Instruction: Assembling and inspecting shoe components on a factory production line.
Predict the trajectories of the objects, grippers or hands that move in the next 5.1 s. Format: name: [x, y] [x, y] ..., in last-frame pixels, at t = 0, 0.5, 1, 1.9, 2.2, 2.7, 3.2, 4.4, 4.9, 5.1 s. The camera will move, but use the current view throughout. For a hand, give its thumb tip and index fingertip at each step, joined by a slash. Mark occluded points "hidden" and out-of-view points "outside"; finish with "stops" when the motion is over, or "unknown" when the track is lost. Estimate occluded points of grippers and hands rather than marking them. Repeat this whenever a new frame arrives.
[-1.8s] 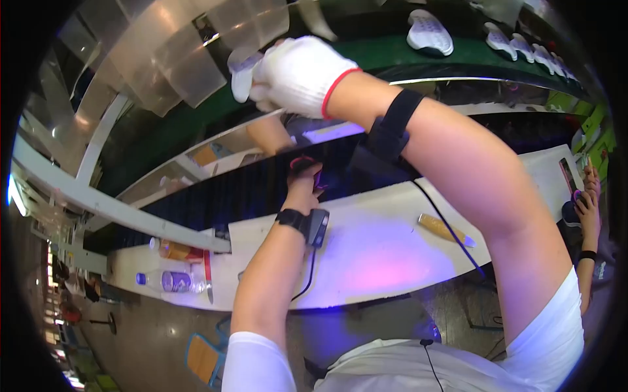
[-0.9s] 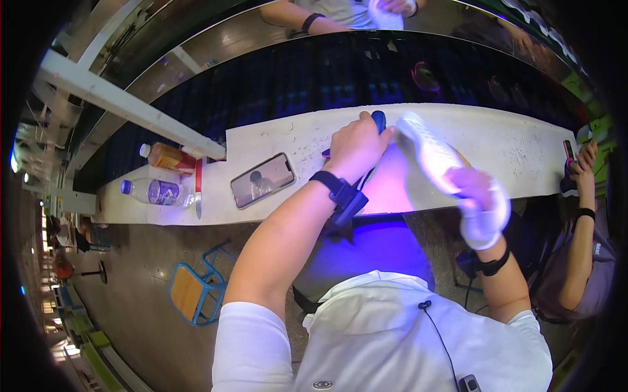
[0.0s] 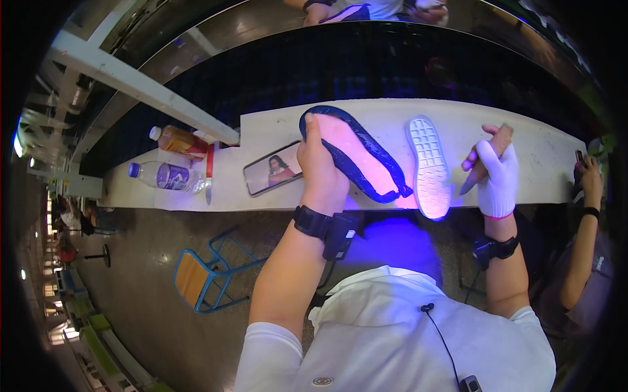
navy shoe upper with pink laces: [355, 154] [355, 158] [363, 160] [376, 147] [396, 184] [399, 184] [407, 190] [388, 203] [364, 213] [351, 218]
white shoe sole: [429, 167] [429, 167] [429, 167] [429, 167] [442, 163] [466, 180] [425, 225] [399, 241] [364, 256] [356, 251]
wooden-handled knife: [489, 157] [431, 157] [421, 146] [482, 160] stops
left hand: [307, 116]/[329, 117] [312, 124]/[331, 123] [327, 120]/[342, 120] [376, 134]/[353, 113] [416, 207]/[404, 165] [417, 204]/[399, 177] [390, 224]/[394, 218] [384, 249]/[378, 221] [376, 278]/[356, 239] [351, 266]/[332, 241]
right hand: [480, 138]/[478, 136] [445, 108]/[436, 123] [414, 109]/[416, 126] [452, 197]/[461, 166] [461, 202]/[464, 196] [510, 176]/[485, 165] [430, 244]/[442, 217] [389, 253]/[414, 230] [376, 257]/[391, 233] [369, 248]/[387, 220]

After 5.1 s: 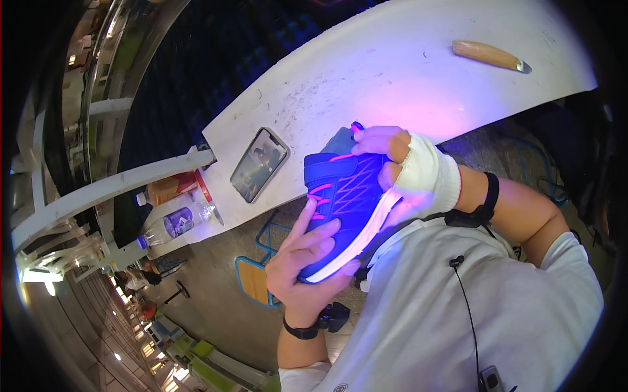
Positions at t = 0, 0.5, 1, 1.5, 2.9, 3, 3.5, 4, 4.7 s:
navy shoe upper with pink laces: [343, 201] [334, 195] [413, 159] [411, 159] [438, 117] [431, 102] [359, 140] [317, 146] [442, 168]
white shoe sole: [361, 238] [360, 219] [431, 212] [436, 211] [449, 143] [441, 135] [399, 100] [355, 130] [377, 188]
left hand: [360, 258]/[327, 241] [355, 229]/[304, 196] [404, 219]/[399, 173] [436, 198]/[408, 187] [423, 158]/[413, 125] [391, 159]/[375, 108] [401, 182]/[341, 109] [354, 158]/[309, 143] [440, 204]/[426, 153]
right hand: [381, 222]/[390, 182] [360, 200]/[359, 194] [443, 249]/[440, 181] [430, 258]/[428, 197] [482, 149]/[471, 106] [483, 106]/[475, 89] [377, 144]/[345, 98] [283, 82]/[288, 101] [489, 233]/[432, 160]

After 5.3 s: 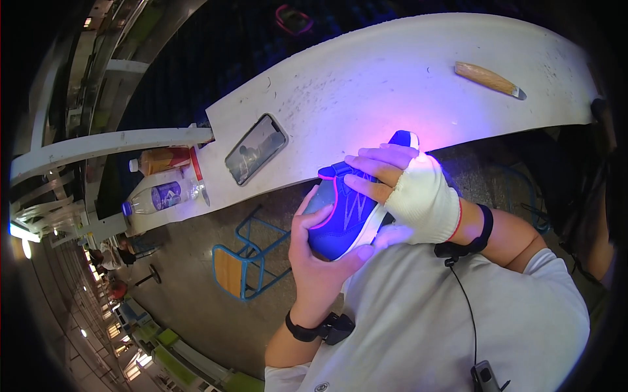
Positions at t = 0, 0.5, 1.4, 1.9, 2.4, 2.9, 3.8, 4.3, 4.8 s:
navy shoe upper with pink laces: [355, 201] [367, 175] hidden hidden hidden hidden hidden hidden hidden
white shoe sole: [375, 221] [398, 196] hidden hidden hidden hidden hidden hidden hidden
navy shoe upper with pink laces: [292, 18] [292, 18] [292, 18] [280, 30] [333, 113] [334, 97] [316, 148] [341, 171] [349, 187]
white shoe sole: hidden hidden outside outside outside [477, 110] [469, 120] [409, 193] [401, 222]
left hand: [373, 248]/[332, 209] [373, 218]/[347, 179] [328, 165]/[290, 142] [292, 26]/[267, 43] [337, 117]/[346, 107] [375, 79]/[341, 59] [393, 151]/[338, 109] [375, 191]/[369, 191] [398, 242]/[363, 228]
right hand: [370, 245]/[355, 178] [407, 181]/[394, 147] unknown

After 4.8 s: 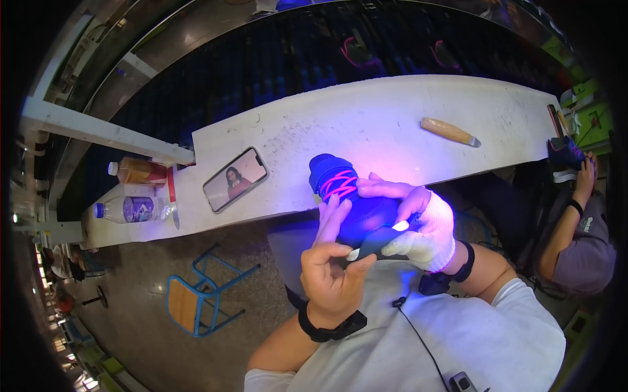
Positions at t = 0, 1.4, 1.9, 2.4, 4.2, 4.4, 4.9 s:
navy shoe upper with pink laces: [351, 198] [312, 210] [292, 212] [345, 188] [407, 149] [358, 148] [338, 165]
white shoe sole: [378, 241] [314, 258] [313, 248] [395, 218] [404, 188] [390, 167] [393, 149]
left hand: [376, 258]/[343, 249] [312, 274]/[289, 254] [313, 256]/[271, 221] [372, 236]/[363, 193] [383, 201]/[379, 167] [361, 197]/[348, 127] [371, 204]/[336, 153]
right hand: [384, 256]/[402, 221] [329, 247]/[339, 211] [319, 235]/[315, 225] [396, 263]/[394, 190] [428, 192]/[427, 160] [434, 138]/[410, 147] [402, 126]/[371, 118]

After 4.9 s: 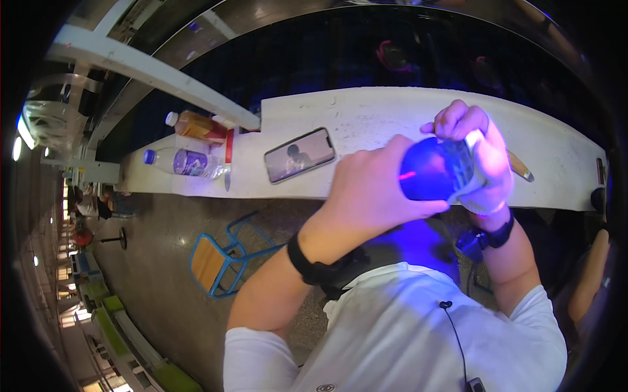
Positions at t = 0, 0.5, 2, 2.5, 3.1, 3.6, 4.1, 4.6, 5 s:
navy shoe upper with pink laces: [430, 169] [405, 145] [491, 14] hidden hidden hidden hidden hidden hidden
white shoe sole: [465, 165] [434, 153] [476, 95] hidden hidden hidden hidden hidden hidden
navy shoe upper with pink laces: [394, 56] [394, 56] [394, 56] [394, 56] [353, 49] [394, 147] [394, 137] [425, 170] [438, 190]
white shoe sole: hidden hidden outside outside outside outside [491, 174] [464, 218] [433, 234]
left hand: [431, 211]/[410, 154] [415, 168]/[386, 138] [357, 227]/[310, 152] [362, 168]/[339, 136] [357, 55]/[339, 64] [391, 171]/[371, 144] [437, 131]/[420, 121] [434, 198]/[421, 192] [427, 254]/[410, 226]
right hand: [481, 146]/[452, 130] [406, 103]/[396, 106] [535, 76]/[553, 56] unknown

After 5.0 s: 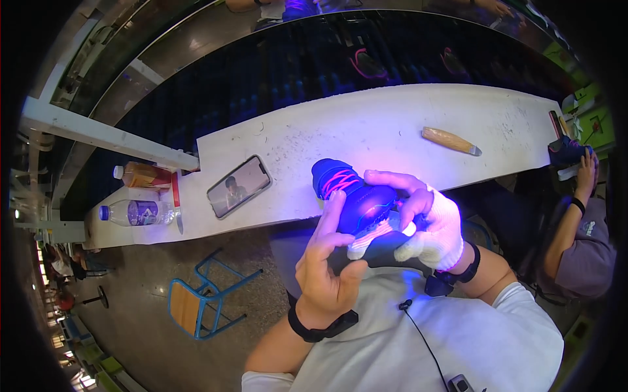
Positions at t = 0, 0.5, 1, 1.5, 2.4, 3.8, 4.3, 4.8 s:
navy shoe upper with pink laces: [353, 196] [360, 208] [378, 203] [358, 200] [309, 225] [362, 199] [379, 183] [407, 175]
white shoe sole: [378, 235] [385, 251] [375, 259] [335, 262] [308, 271] [409, 240] [413, 237] [408, 209]
left hand: [370, 258]/[348, 234] [383, 271]/[350, 258] [366, 273]/[342, 257] [341, 271]/[316, 235] [309, 280]/[279, 235] [397, 242]/[377, 233] [402, 232]/[380, 214] [386, 217]/[384, 189]
right hand: [391, 254]/[404, 222] [388, 262]/[404, 230] [381, 271]/[397, 246] [347, 258]/[358, 230] [326, 253]/[337, 231] [389, 265]/[389, 207] [405, 245]/[414, 208] [437, 208]/[432, 175]

